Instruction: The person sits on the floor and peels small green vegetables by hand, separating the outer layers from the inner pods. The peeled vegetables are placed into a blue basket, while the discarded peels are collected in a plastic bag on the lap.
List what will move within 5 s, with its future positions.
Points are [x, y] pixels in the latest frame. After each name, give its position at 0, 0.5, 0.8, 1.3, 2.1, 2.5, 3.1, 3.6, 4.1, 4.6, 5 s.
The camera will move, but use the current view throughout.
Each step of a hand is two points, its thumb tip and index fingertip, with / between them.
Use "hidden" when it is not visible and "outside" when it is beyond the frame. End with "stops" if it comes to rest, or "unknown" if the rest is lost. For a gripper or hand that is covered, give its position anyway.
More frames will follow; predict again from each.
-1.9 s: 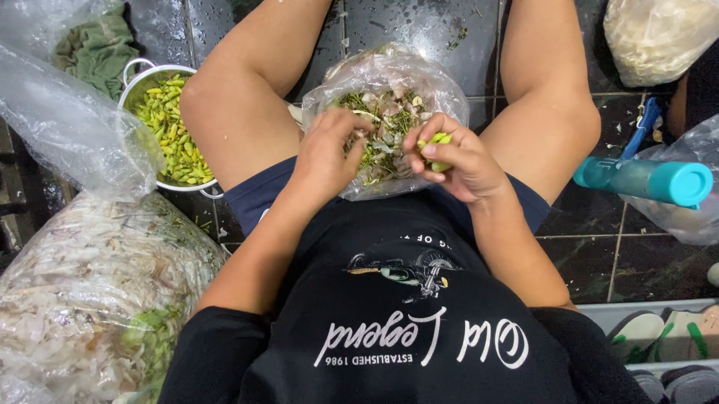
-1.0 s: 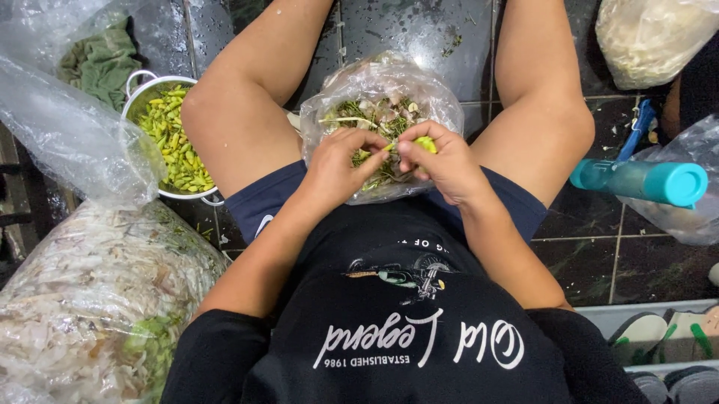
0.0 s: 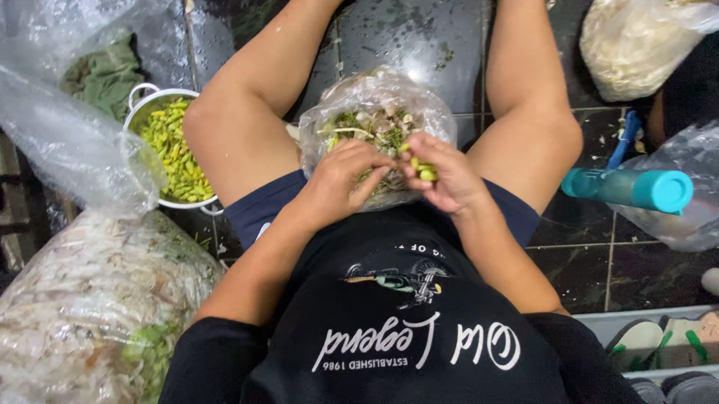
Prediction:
handful of small green chilies: [421, 167] [429, 168] [397, 159] [398, 161] [399, 163] [397, 166] [403, 165] [402, 165] [414, 142] outside [401, 147]
clear plastic bag of stems and peels: [377, 137] [377, 137] [376, 143] [377, 148] [373, 150] [378, 151] stops
left hand: [385, 165]/[392, 162] [329, 142]/[302, 107] [322, 132]/[320, 132] [309, 130]/[316, 130] [326, 137]/[316, 155] [337, 143]/[333, 144] [357, 150]/[354, 151] [367, 156]/[366, 157] [370, 160]/[369, 160] [365, 159]/[366, 157] [370, 164]/[377, 163]
right hand: [412, 145]/[410, 150] [419, 148]/[414, 143] [383, 146]/[377, 144] [340, 135]/[334, 132] [375, 171]/[377, 158] [375, 174]/[378, 161] [386, 174]/[386, 159] [383, 170]/[385, 157] [394, 146]/[397, 130] outside [373, 160]/[371, 150]

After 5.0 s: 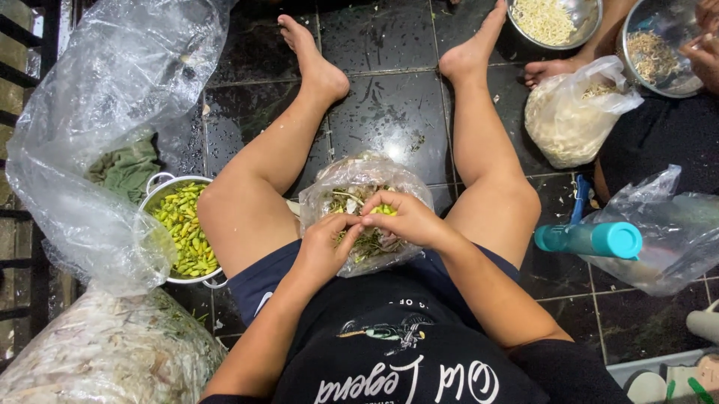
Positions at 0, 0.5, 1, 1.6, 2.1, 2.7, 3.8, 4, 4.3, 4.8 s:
handful of small green chilies: [384, 210] [398, 211] [400, 183] [395, 200] [429, 155] [467, 121] [392, 124] stops
left hand: [359, 224]/[365, 223] [356, 211]/[359, 212] [365, 190]/[366, 187] [374, 202]/[376, 205] [375, 223]/[375, 219] [376, 227]/[375, 225] [373, 201]/[377, 200] [378, 194]/[383, 187] [368, 210]/[374, 199] [378, 223]/[380, 218]
right hand: [361, 221]/[360, 213] [384, 195]/[383, 198] [378, 191]/[379, 186] [383, 195]/[383, 199] [429, 130]/[420, 137] [468, 95]/[460, 102] [446, 154]/[437, 143] [394, 216]/[389, 211] [374, 227]/[371, 226] [385, 224]/[382, 211]

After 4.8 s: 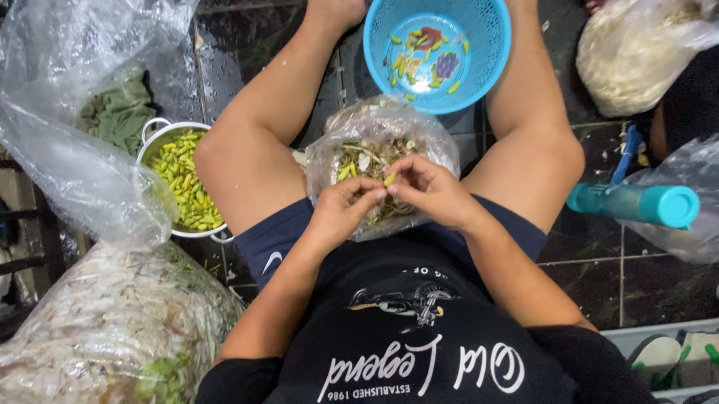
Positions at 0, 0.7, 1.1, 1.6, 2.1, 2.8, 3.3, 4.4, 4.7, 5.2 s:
handful of small green chilies: [390, 178] [412, 163] [407, 167] [400, 175] [398, 177] [402, 178] [420, 162] [401, 147] [364, 165] [368, 156]
left hand: [380, 191]/[383, 185] [370, 182]/[374, 169] [349, 180]/[339, 178] [361, 173]/[352, 166] [375, 182]/[372, 172] [375, 171]/[373, 180] [341, 171]/[334, 173] [344, 180]/[354, 169] [337, 197]/[327, 199] [336, 192]/[333, 188]
right hand: [388, 193]/[386, 177] [414, 161]/[407, 154] [399, 174]/[387, 173] [393, 179]/[383, 174] [375, 194]/[380, 175] [396, 182]/[391, 167] [416, 174]/[409, 156] [400, 143]/[396, 141] [353, 166]/[352, 166] [355, 163]/[356, 162]

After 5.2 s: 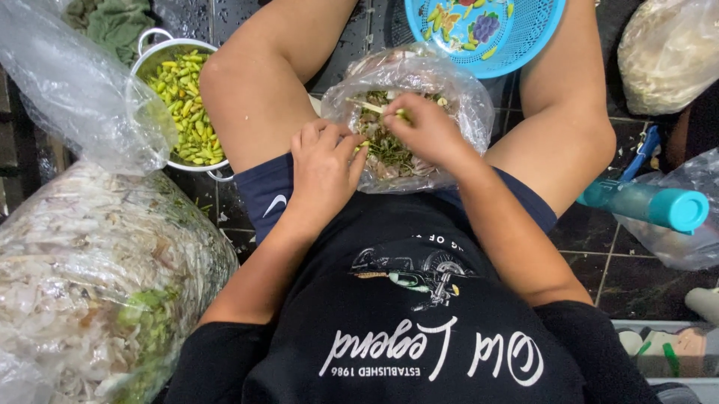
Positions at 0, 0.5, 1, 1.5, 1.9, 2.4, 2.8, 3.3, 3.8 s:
handful of small green chilies: [401, 114] [447, 134] [452, 134] [438, 141] [469, 121] [420, 124] [387, 126] [420, 124] [448, 138]
left hand: [362, 148]/[360, 143] [377, 128]/[374, 129] [412, 140]/[409, 135] [423, 149]/[425, 145] [405, 151]/[405, 132] [348, 161]/[300, 106] [349, 156]/[311, 104] [414, 142]/[412, 141] [412, 165]/[422, 118]
right hand: [386, 119]/[386, 119] [429, 140]/[436, 134] [433, 137]/[434, 122] [431, 138]/[429, 137] [470, 115]/[470, 108] [368, 145]/[369, 141] [387, 130]/[387, 128] [419, 129]/[412, 124] [438, 135]/[429, 130]

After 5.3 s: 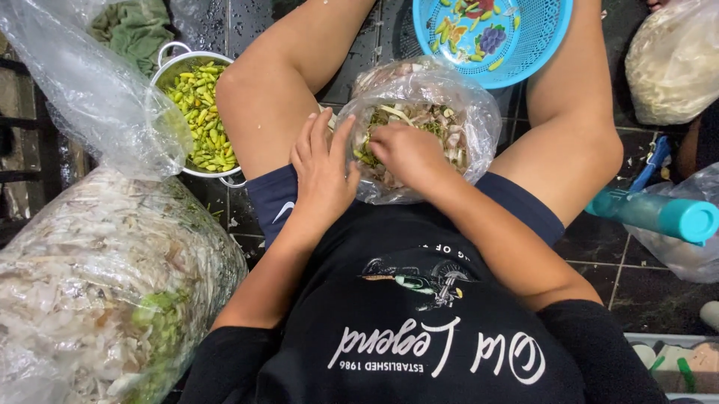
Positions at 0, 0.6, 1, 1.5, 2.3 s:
handful of small green chilies: hidden [414, 138] [422, 161] [431, 169] [437, 165]
left hand: [349, 164]/[352, 120] [394, 157]/[391, 141] [404, 168]/[407, 162] [412, 167]/[419, 162] [355, 151]/[360, 156]
right hand: [370, 145]/[375, 144] [410, 143]/[403, 134] [415, 153]/[412, 157] [427, 150]/[418, 159] [435, 154]/[428, 145]

